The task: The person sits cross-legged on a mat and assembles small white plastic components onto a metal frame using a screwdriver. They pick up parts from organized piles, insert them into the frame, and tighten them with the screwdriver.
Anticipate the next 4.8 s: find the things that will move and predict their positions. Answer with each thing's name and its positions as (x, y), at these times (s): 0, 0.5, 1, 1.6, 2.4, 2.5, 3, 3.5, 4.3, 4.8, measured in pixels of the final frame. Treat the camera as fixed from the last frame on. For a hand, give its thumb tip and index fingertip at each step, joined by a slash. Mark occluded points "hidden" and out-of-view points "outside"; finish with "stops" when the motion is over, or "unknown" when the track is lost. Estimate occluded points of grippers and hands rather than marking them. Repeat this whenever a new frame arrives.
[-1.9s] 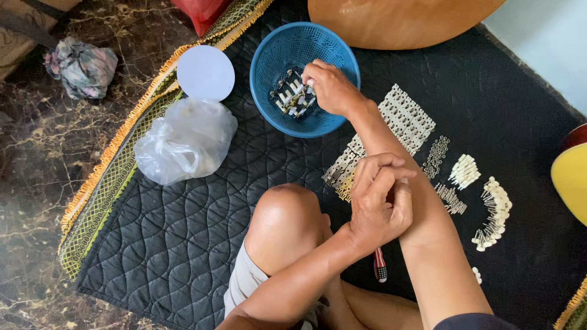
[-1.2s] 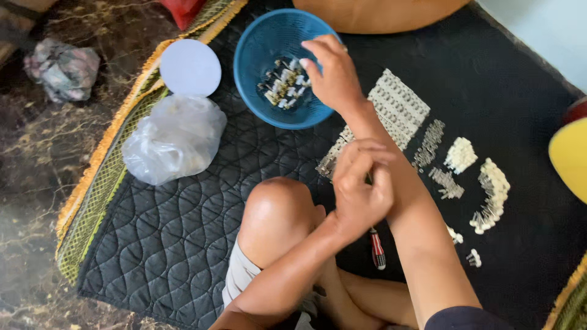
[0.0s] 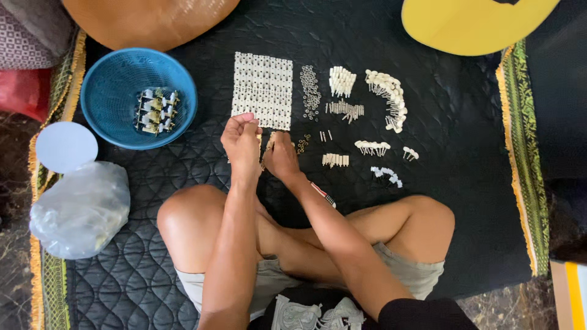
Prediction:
gold metal tuner plate: (269, 147) (294, 144) (299, 154) (306, 146) (311, 150) (312, 151) (311, 150) (308, 149) (308, 146) (304, 136)
white-headed tuning key: hidden hidden (378, 169) (379, 172) (327, 159) (328, 159) (324, 161) (318, 160) (317, 156) (315, 140)
left hand: (253, 123)/(251, 116) (300, 151)/(298, 148) (306, 153)/(315, 153) (310, 151)/(315, 148) (315, 154)/(320, 163) (315, 155)/(320, 163) (308, 153)/(317, 169) (305, 150)/(312, 169) (307, 147)/(312, 165) (301, 140)/(311, 148)
right hand: (269, 149)/(272, 139) (292, 159)/(299, 141) (381, 174)/(380, 166) (374, 178)/(374, 169) (329, 157)/(325, 152) (328, 156)/(324, 152) (324, 157)/(320, 155) (318, 160)/(314, 157) (321, 154)/(317, 161) (349, 149)/(347, 144)

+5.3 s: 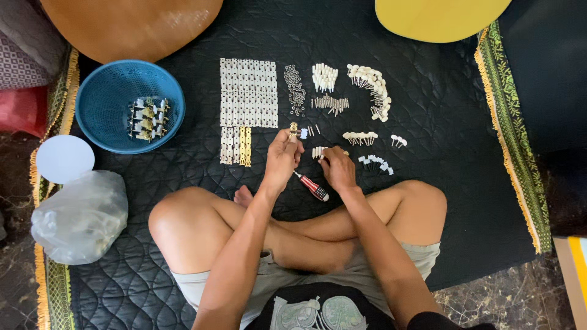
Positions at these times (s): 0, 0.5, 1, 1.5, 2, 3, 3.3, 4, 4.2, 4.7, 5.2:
gold metal tuner plate: (293, 134) (309, 146) (309, 151) (311, 182) (289, 154) (282, 139) (287, 139) stops
white-headed tuning key: (304, 133) (317, 149) (319, 152) (327, 173) (299, 149) (291, 138) (296, 139) hidden hidden hidden hidden
left hand: (293, 139)/(301, 138) (308, 149)/(311, 147) (311, 152)/(312, 147) (320, 174)/(321, 167) (295, 161)/(294, 148) (278, 145)/(279, 134) (283, 148)/(284, 136) (288, 149)/(286, 138) stops
right hand: (322, 161)/(324, 155) (316, 143)/(314, 135) (315, 147)/(312, 142) (317, 169)/(315, 163) (313, 147)/(311, 143) (301, 129)/(301, 126) (296, 134)/(293, 131) (294, 139)/(289, 137) stops

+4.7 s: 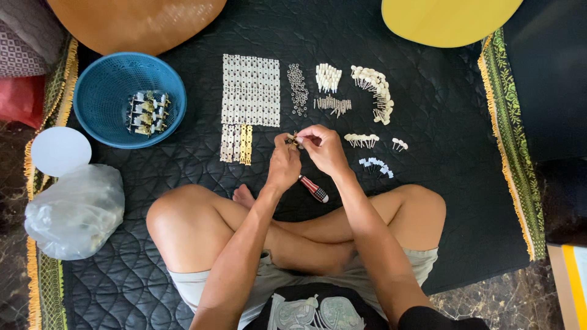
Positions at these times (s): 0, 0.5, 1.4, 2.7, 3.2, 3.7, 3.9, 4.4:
red flag-pattern screwdriver: (313, 188) (313, 188) (313, 188) (329, 155) (326, 154) stops
right hand: (300, 140)/(296, 136) (299, 140)/(298, 136) (305, 138)/(302, 135) (330, 160)/(330, 147) (326, 160)/(325, 147) stops

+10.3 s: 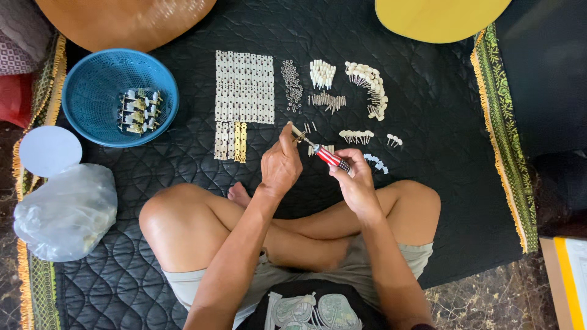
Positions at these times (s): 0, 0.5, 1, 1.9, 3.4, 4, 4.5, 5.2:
gold metal tuner plate: (300, 138) (300, 138) (300, 138) (301, 138) (302, 139) (302, 141) (306, 145) (282, 139)
red flag-pattern screwdriver: (328, 157) (327, 157) (323, 159) (324, 161) (328, 164) (323, 164) (322, 167) (312, 176)
left hand: (295, 143)/(290, 123) (294, 143)/(289, 123) (294, 142)/(290, 123) (294, 143)/(291, 124) (295, 146)/(292, 125) (294, 147)/(293, 124) (298, 150)/(298, 129) (281, 138)/(286, 121)
right hand: (333, 164)/(338, 153) (331, 164)/(337, 153) (334, 161)/(332, 159) (336, 161)/(327, 159) (328, 170)/(332, 162) (333, 163)/(326, 167) (326, 167)/(324, 169) (315, 184)/(316, 176)

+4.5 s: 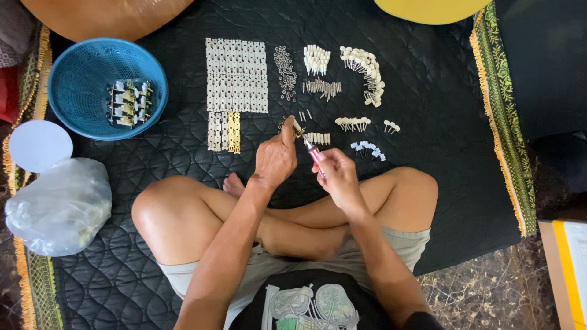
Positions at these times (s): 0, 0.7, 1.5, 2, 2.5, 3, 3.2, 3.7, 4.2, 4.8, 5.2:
gold metal tuner plate: (299, 134) (275, 128) (276, 139) (275, 143) (286, 135) (282, 131) (288, 130) (297, 130) (302, 127) (299, 130) (294, 134)
red flag-pattern screwdriver: (316, 156) (308, 165) (303, 168) (303, 167) (309, 175) stops
white-headed tuning key: hidden (286, 119) (284, 123) (279, 122) (295, 120) (292, 118) (299, 121) (309, 124) (313, 123) (310, 126) (305, 133)
white-headed tuning key: hidden hidden hidden hidden hidden (354, 149) (344, 150) (315, 139) (313, 137) (311, 139) (302, 145)
left hand: (292, 139)/(291, 117) (274, 127)/(279, 109) (277, 130)/(278, 119) (275, 131)/(280, 132) (290, 143)/(294, 127) (286, 137)/(292, 131) (289, 137)/(297, 134) (297, 140)/(306, 145) (301, 137)/(307, 144) (296, 140)/(301, 145) (290, 136)/(293, 148)
right hand: (320, 155)/(318, 158) (310, 173)/(312, 165) (303, 177)/(307, 167) (305, 179)/(309, 167) (359, 146)/(362, 137) (354, 150)/(356, 148) (342, 150)/(343, 145) (315, 139)/(315, 133) (312, 137)/(312, 130) (311, 138)/(308, 135) (305, 145)/(301, 141)

